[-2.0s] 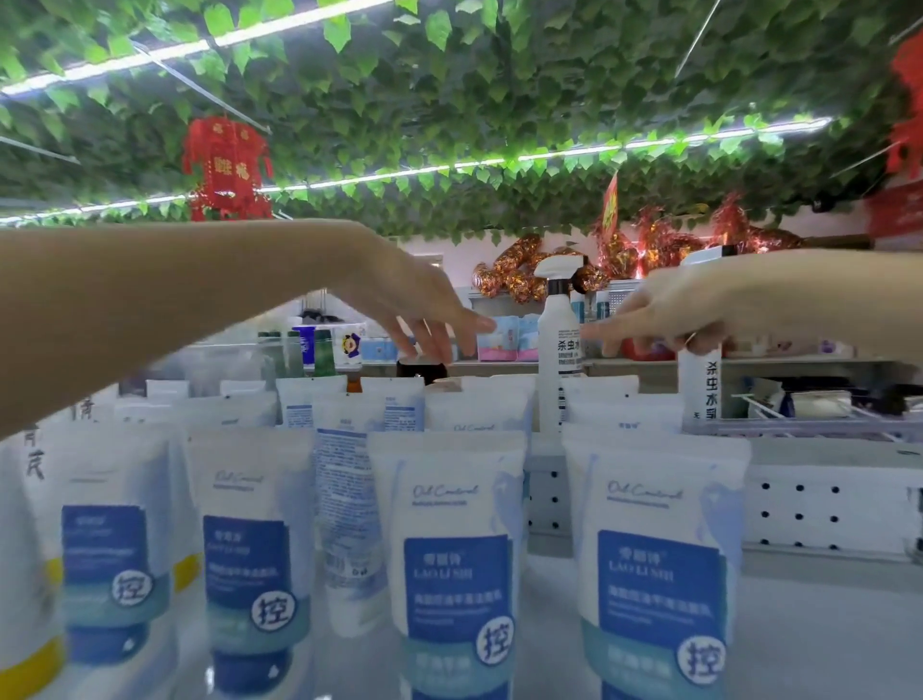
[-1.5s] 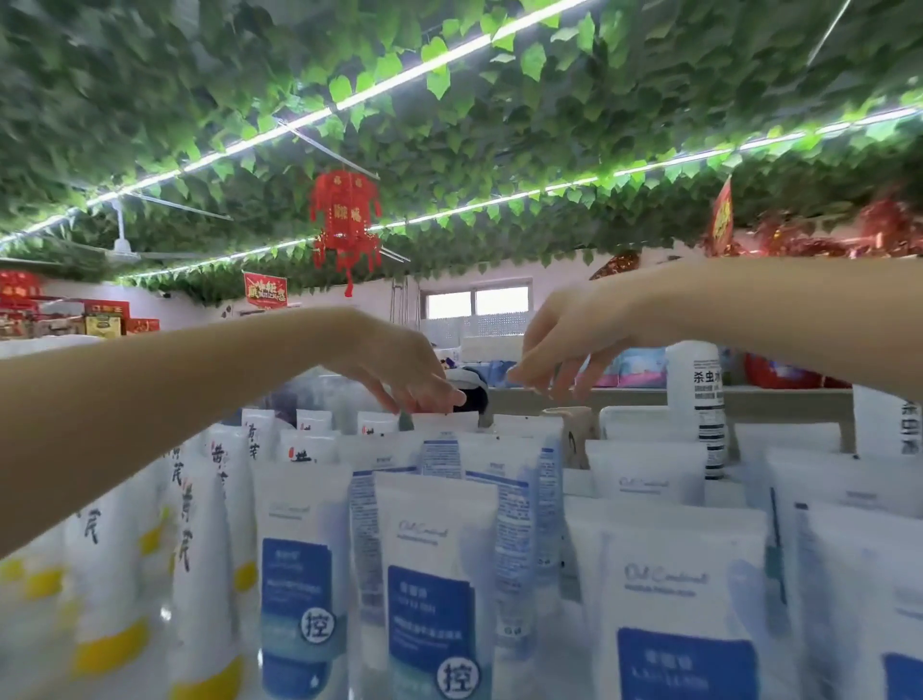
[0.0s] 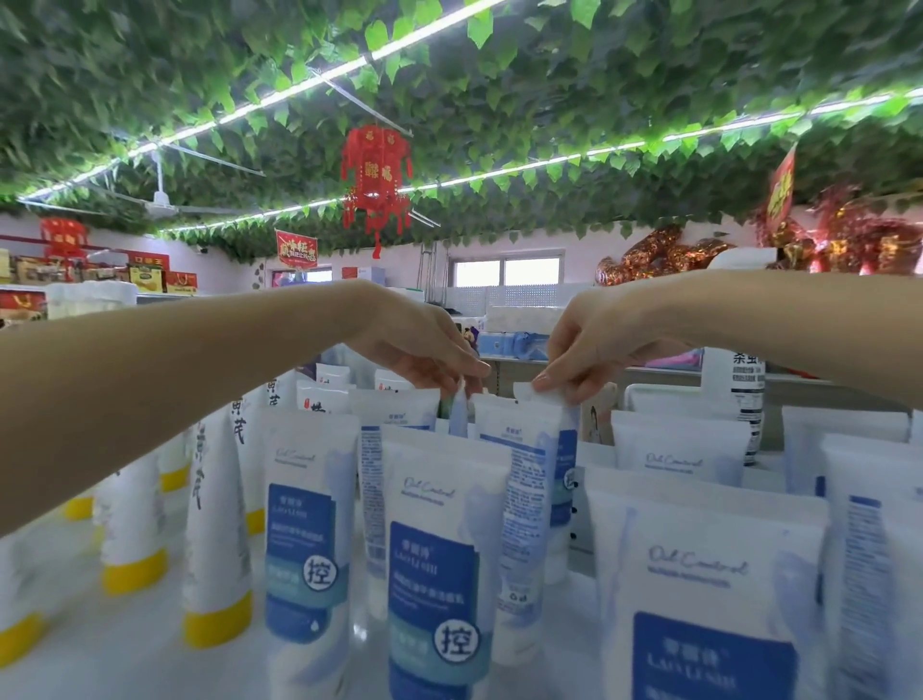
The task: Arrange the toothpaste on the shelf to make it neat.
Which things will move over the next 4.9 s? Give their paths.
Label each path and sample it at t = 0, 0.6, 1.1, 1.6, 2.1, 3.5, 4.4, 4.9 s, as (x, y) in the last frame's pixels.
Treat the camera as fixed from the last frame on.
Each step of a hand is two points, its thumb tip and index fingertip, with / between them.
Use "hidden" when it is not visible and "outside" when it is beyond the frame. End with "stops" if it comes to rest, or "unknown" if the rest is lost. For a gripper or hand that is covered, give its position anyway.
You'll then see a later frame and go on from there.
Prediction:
blue and white tube: (459, 417) (456, 420) (454, 410) (444, 404) (444, 404) (444, 404) hidden hidden
blue and white tube: (375, 505) (375, 505) (375, 505) (375, 505) (391, 503) (382, 512) (380, 536) (380, 536)
blue and white tube: (524, 527) (524, 527) (524, 527) (524, 527) (483, 421) (519, 457) (514, 548) hidden
left hand: (487, 371)/(480, 394) (469, 386)/(446, 399) (455, 379)/(456, 390) (430, 390)/(415, 387) (429, 392)/(418, 410) (448, 380)/(399, 401) (402, 301)/(381, 327) (70, 288)/(219, 317)
right hand: (530, 384)/(553, 392) (531, 387)/(566, 390) (542, 384)/(561, 389) (485, 390)/(481, 387) (467, 391)/(475, 408) (507, 410)/(520, 415) (474, 304)/(498, 328) (180, 341)/(311, 341)

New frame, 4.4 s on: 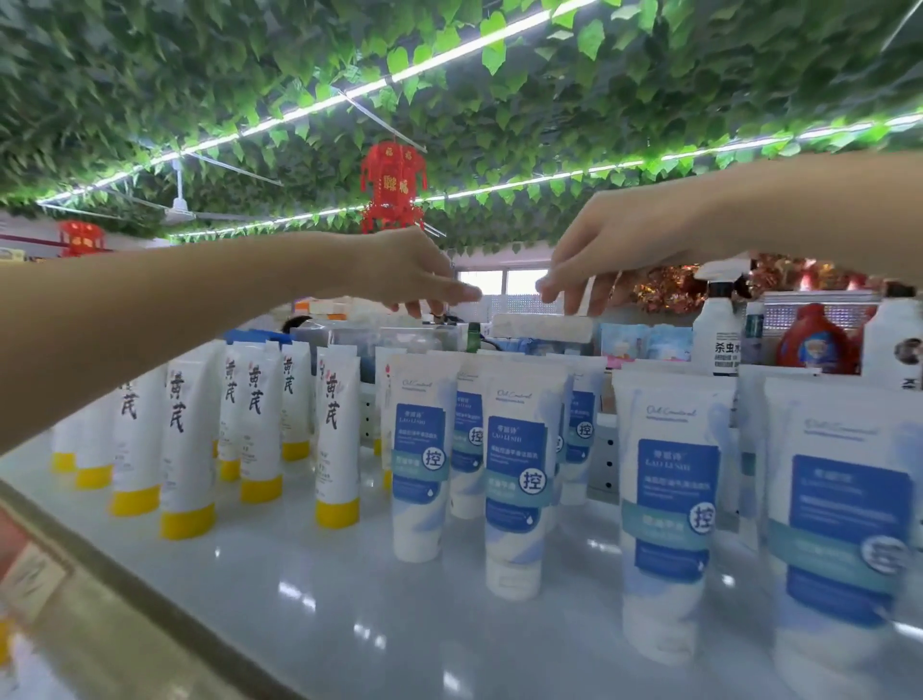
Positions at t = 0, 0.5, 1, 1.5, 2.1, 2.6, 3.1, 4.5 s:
white tube with yellow cap: (66, 440) (66, 440) (66, 440) (66, 440) (66, 440) (66, 440) (66, 440) (99, 401)
white tube with yellow cap: (94, 440) (94, 440) (94, 440) (94, 440) (94, 440) (94, 440) (94, 440) (142, 408)
left hand: (479, 287)/(456, 307) (401, 260)/(397, 287) unknown
right hand: (534, 287)/(547, 304) (450, 283)/(472, 294) unknown

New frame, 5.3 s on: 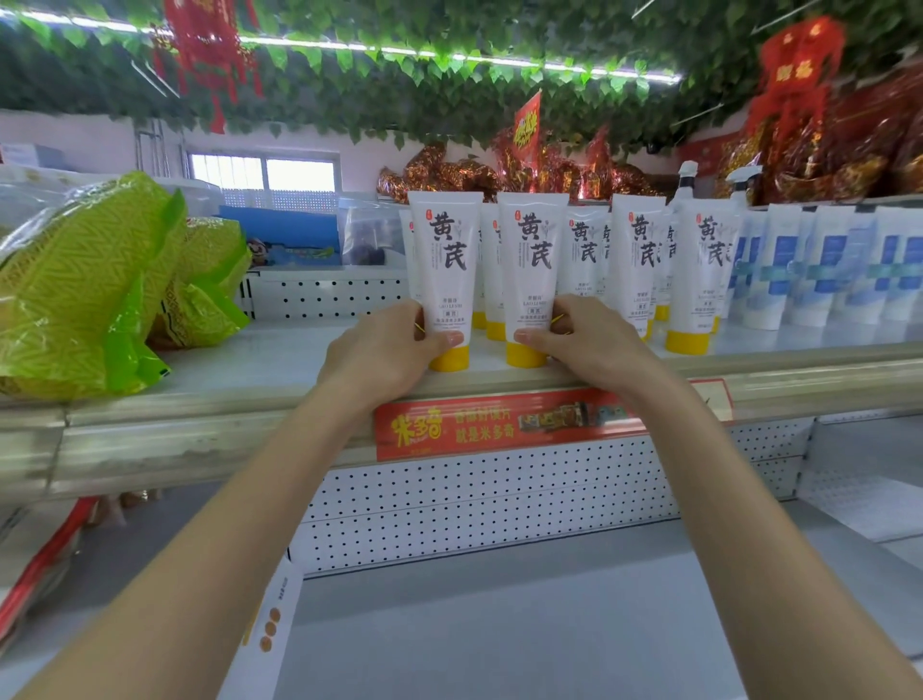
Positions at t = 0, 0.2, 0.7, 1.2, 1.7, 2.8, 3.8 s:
white tube with yellow cap: hidden hidden (426, 254) (426, 254) (426, 254) (426, 254) (452, 242)
left hand: (457, 326)/(441, 318) (458, 324)/(438, 321) (458, 324)/(434, 325) (458, 322)/(436, 324) (444, 277)/(412, 286) (423, 130)/(416, 152) (474, 208)/(471, 228)
right hand: (513, 327)/(521, 320) (513, 327)/(523, 320) (511, 329)/(517, 323) (509, 328)/(521, 326) (535, 269)/(570, 251) (510, 117)/(514, 133) (481, 193)/(485, 208)

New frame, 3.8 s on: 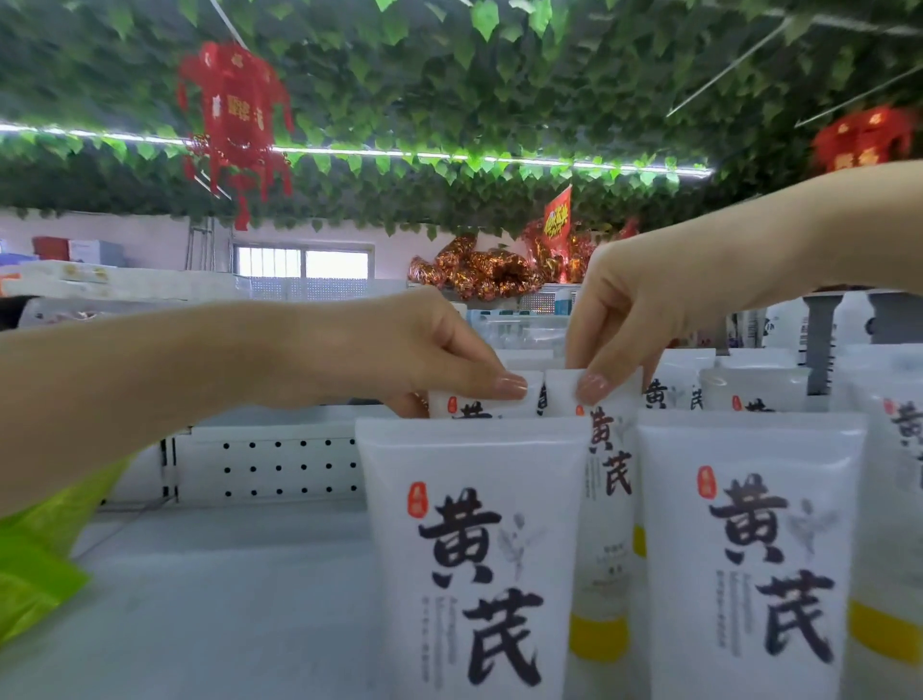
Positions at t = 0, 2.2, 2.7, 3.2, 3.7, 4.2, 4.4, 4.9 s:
white tube with yellow cap: (486, 398) (452, 408) stops
white tube with yellow cap: hidden hidden hidden (439, 365) (441, 368) (438, 368) (464, 365) (460, 368)

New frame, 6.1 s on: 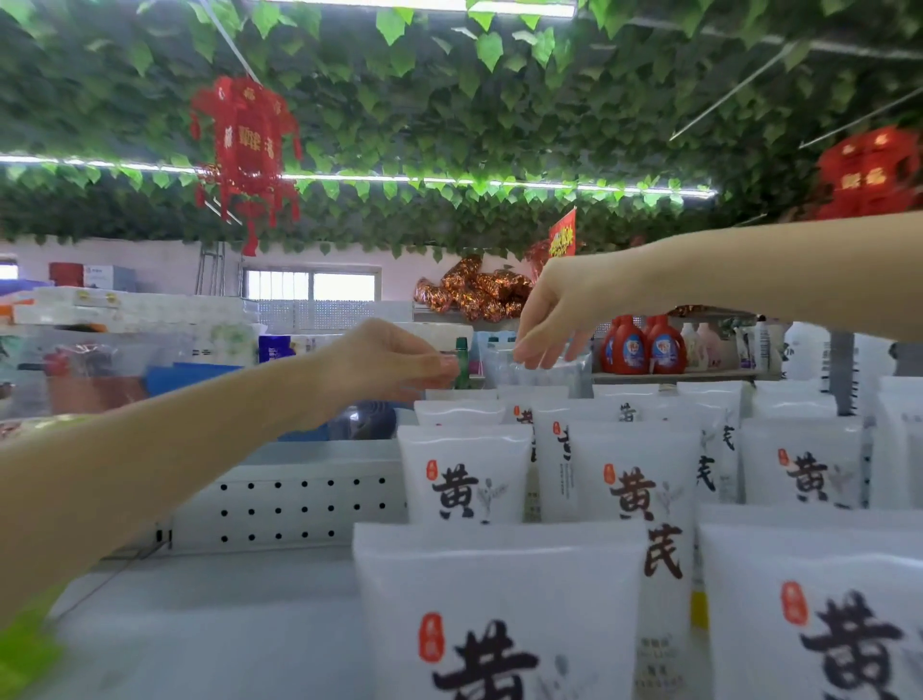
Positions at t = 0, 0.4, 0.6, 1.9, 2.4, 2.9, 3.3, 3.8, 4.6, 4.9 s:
white tube with yellow cap: (460, 394) (476, 394) (479, 392) (455, 392) (455, 392) hidden hidden hidden hidden hidden
left hand: (457, 364)/(459, 379) (468, 387)/(473, 415) (479, 390)/(472, 420) (456, 338)/(463, 369) (482, 243)/(489, 301) (670, 31)/(632, 167) outside unknown
right hand: (510, 351)/(516, 359) (525, 380)/(521, 386) (516, 385)/(520, 397) (525, 383)/(530, 397) (535, 344)/(545, 357) (741, 206)/(714, 257) unknown

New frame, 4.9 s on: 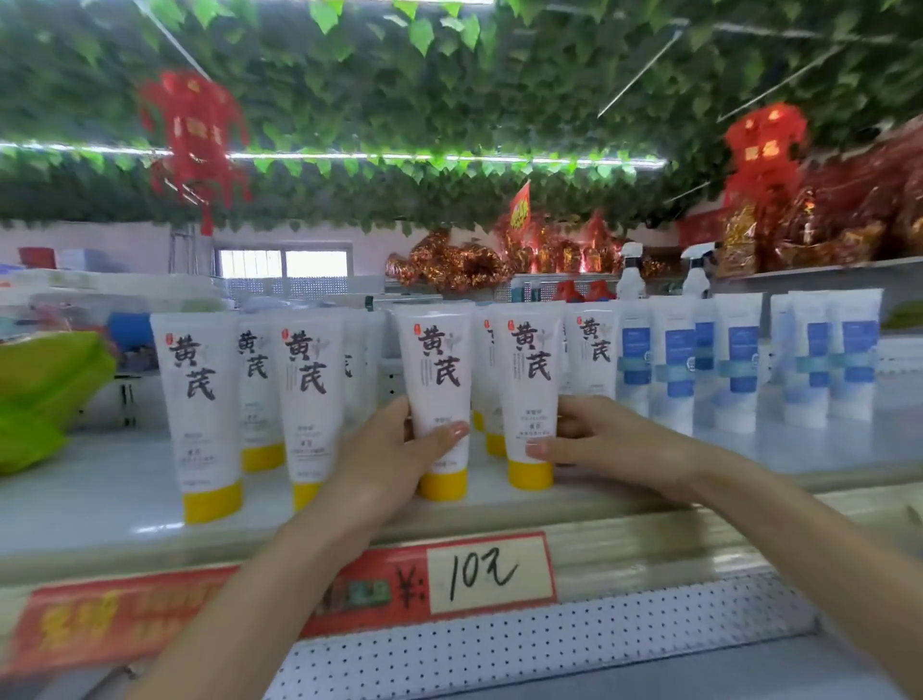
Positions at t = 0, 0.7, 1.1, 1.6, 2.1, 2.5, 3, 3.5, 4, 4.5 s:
left hand: (462, 422)/(459, 407) (457, 435)/(459, 414) (456, 440)/(459, 414) (453, 437)/(453, 410) (451, 436)/(449, 407) (451, 434)/(447, 409) (449, 375)/(418, 388) (472, 161)/(412, 183) (421, 239)/(415, 259) (428, 273)/(425, 292)
right hand: (527, 448)/(508, 418) (527, 450)/(508, 427) (526, 451)/(507, 427) (527, 448)/(508, 429) (525, 448)/(503, 428) (521, 440)/(502, 423) (537, 395)/(544, 359) (609, 219)/(583, 223) (495, 223)/(493, 254) (485, 278)/(488, 289)

